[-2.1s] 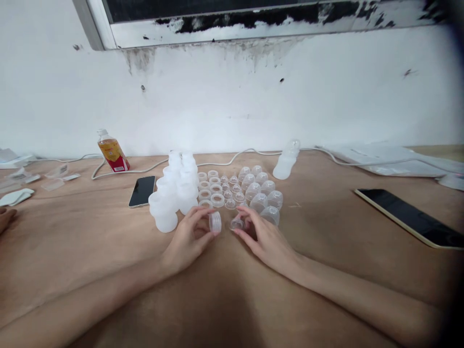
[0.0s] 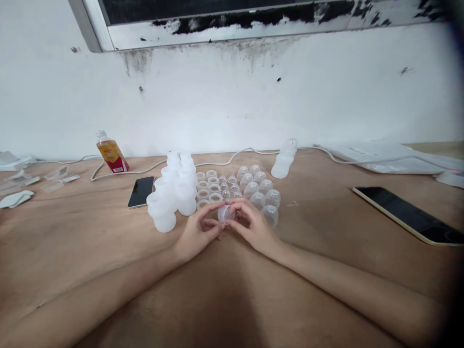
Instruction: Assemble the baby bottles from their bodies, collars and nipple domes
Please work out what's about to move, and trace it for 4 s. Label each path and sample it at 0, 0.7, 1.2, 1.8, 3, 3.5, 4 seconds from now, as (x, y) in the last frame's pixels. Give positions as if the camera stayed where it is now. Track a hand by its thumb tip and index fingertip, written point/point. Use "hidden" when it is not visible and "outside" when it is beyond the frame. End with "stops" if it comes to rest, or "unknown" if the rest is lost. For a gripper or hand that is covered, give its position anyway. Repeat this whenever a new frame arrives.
translucent screw collar ring: (225, 216) (224, 222) (226, 227) (227, 226) (225, 225) stops
clear silicone nipple: (228, 214) (225, 223) (226, 230) (227, 229) (225, 225) stops
left hand: (227, 226)/(226, 205) (224, 221)/(220, 218) (225, 224)/(218, 224) (225, 226)/(218, 225) (218, 229)/(214, 224) (218, 229)/(216, 226) (219, 226)/(218, 224)
right hand: (229, 219)/(229, 216) (228, 222)/(221, 217) (228, 223)/(225, 224) (229, 223)/(226, 225) (232, 228)/(219, 220) (233, 224)/(219, 219) (230, 224)/(219, 217)

